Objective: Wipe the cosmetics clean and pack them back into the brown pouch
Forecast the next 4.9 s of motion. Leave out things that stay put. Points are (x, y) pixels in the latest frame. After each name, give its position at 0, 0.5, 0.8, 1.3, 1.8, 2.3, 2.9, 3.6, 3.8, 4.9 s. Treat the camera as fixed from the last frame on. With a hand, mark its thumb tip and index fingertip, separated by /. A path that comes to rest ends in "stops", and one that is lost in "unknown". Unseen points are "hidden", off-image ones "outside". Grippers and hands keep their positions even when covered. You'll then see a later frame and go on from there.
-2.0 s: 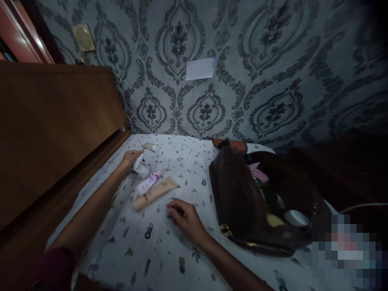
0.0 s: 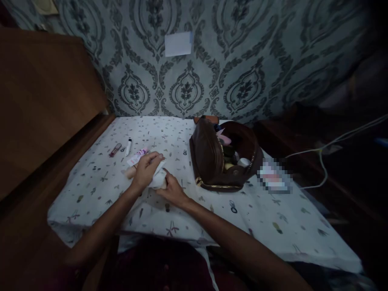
white wipe: (158, 177) (159, 170) (158, 166) (177, 184) (171, 178) (167, 179) (152, 176) (166, 179) (158, 179) (166, 182)
pale yellow tube with white cap: (160, 173) (164, 176) (166, 185) (173, 166) (174, 179) (174, 169) (167, 164) (148, 176) (155, 179) (155, 177)
left hand: (163, 155)/(164, 162) (162, 161)/(159, 169) (159, 162)/(163, 158) (171, 185)/(179, 170) (166, 174)/(174, 161) (167, 176)/(167, 175) (155, 171)/(155, 176) (158, 187)/(161, 179) (155, 184)/(156, 177) (153, 190)/(159, 176)
right hand: (155, 188)/(154, 175) (156, 181)/(159, 175) (163, 167)/(160, 169) (178, 156)/(164, 164) (171, 158)/(163, 163) (177, 157)/(171, 162) (176, 157)/(177, 155) (163, 186)/(166, 184) (163, 187)/(166, 184) (167, 182)/(165, 178)

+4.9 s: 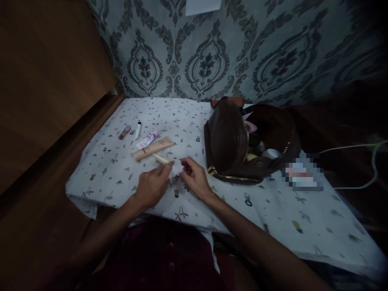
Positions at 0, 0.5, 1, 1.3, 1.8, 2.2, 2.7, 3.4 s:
white wipe: (176, 169) (164, 154) (163, 154) (179, 166) (153, 147) (165, 160) (173, 164) (176, 165)
pale yellow tube with white cap: (165, 162) (173, 163) (173, 163) (166, 158) (173, 155) (175, 148) (216, 171) outside
left hand: (163, 175)/(169, 162) (158, 160)/(162, 149) (158, 161)/(161, 152) (167, 173)/(175, 159) (162, 157)/(162, 161) (182, 166)/(176, 163) (189, 172)/(181, 181) (188, 170)/(180, 180)
right hand: (177, 169)/(175, 164) (177, 166)/(176, 161) (179, 163)/(179, 162) (183, 159)/(183, 166) (182, 166)/(181, 164) (177, 172)/(179, 165) (231, 165)/(221, 161) outside

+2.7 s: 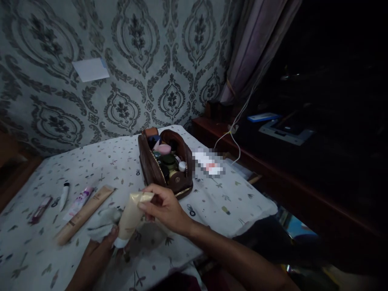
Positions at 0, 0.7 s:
pale yellow tube with white cap: (131, 217) (214, 152)
right hand: (137, 205)/(139, 199) (228, 146)/(228, 151)

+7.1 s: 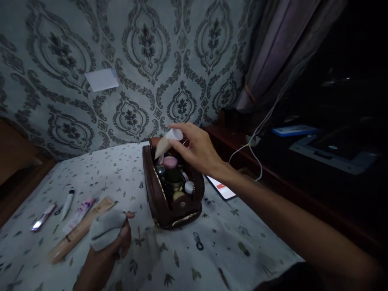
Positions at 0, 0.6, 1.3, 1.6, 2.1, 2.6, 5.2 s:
white wipe: (107, 228) (113, 236) (114, 234) (114, 233) (49, 265) hidden (113, 232)
pale yellow tube with white cap: (167, 142) (159, 156) (157, 155) (156, 155) hidden hidden hidden
pink and white tube: (79, 214) (79, 214) (79, 214) (79, 214) (79, 214) hidden (125, 235)
left hand: (129, 220)/(131, 213) (130, 227)/(133, 225) unknown
right hand: (171, 139)/(167, 127) (158, 156)/(157, 154) unknown

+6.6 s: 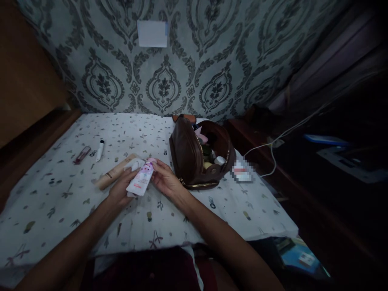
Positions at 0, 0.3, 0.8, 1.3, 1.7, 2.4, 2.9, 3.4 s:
white wipe: (132, 167) (137, 180) (123, 172) (133, 172) (136, 172) (135, 169) (139, 172) (142, 177)
pink and white tube: (141, 178) (140, 163) (139, 164) (141, 174) (144, 177) (218, 143) (226, 131) (217, 142)
left hand: (143, 167)/(144, 165) (147, 169)/(145, 164) (131, 157)/(131, 163) (135, 162)/(134, 173) (138, 163)/(135, 171) (140, 163)/(135, 179) (142, 165)/(138, 180) (148, 169)/(140, 182)
right hand: (150, 163)/(151, 160) (150, 162)/(155, 163) (144, 170)/(148, 165) (136, 181)/(141, 179) (141, 176)/(147, 182) (218, 127)/(212, 132) (228, 126)/(226, 124) (212, 133)/(211, 126)

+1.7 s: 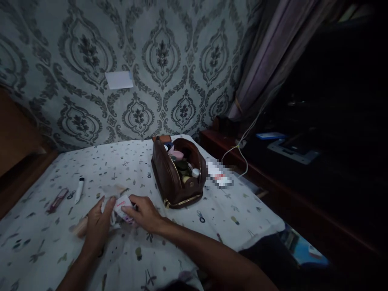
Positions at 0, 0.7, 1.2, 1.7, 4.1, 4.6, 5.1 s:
white wipe: (115, 205) (115, 202) (119, 205) (123, 209) hidden (125, 213) (123, 212)
pink and white tube: (124, 209) (181, 161) (191, 146) (189, 157) (187, 158) hidden hidden
left hand: (115, 195)/(115, 204) (118, 194)/(116, 213) (121, 196)/(120, 214) (127, 199)/(122, 215) unknown
right hand: (121, 209)/(129, 212) (177, 147)/(175, 152) (191, 143)/(190, 141) (182, 150)/(181, 143) (182, 152)/(183, 149) (181, 153)/(183, 153) (177, 156)/(179, 157)

